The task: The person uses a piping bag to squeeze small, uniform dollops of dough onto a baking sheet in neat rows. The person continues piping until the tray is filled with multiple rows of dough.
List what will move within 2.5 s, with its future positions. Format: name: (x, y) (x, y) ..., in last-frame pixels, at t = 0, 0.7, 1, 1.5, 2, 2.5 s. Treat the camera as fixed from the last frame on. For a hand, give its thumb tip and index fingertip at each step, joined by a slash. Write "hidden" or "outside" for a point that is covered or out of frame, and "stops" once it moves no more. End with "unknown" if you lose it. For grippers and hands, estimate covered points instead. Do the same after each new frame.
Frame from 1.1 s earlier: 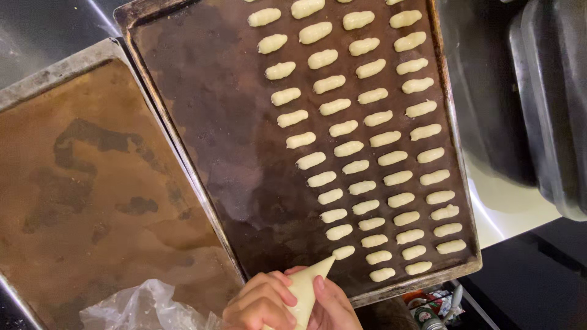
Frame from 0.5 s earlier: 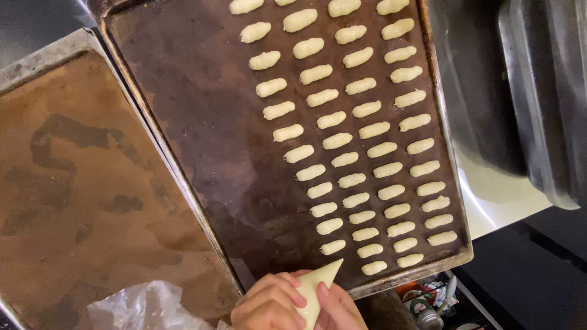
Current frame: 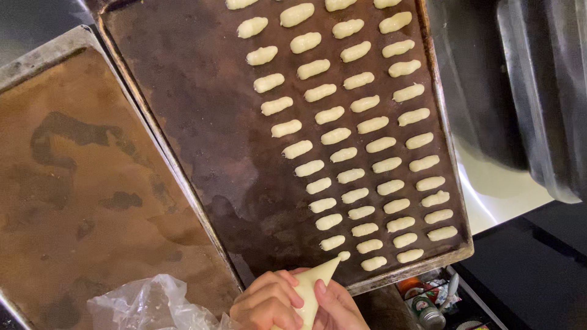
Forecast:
plastic piping bag filled with dough: (305, 291) (298, 294) (312, 304) (314, 301) (309, 302) (302, 305)
left hand: (307, 319)/(284, 323) (299, 321)/(285, 324) outside (317, 322)/(297, 329) (311, 322)/outside outside
right hand: (323, 278)/(291, 275) (317, 280)/(287, 278) (331, 291)/(300, 285) (331, 290)/(301, 285) (327, 287)/(293, 283) (316, 291)/(285, 285)

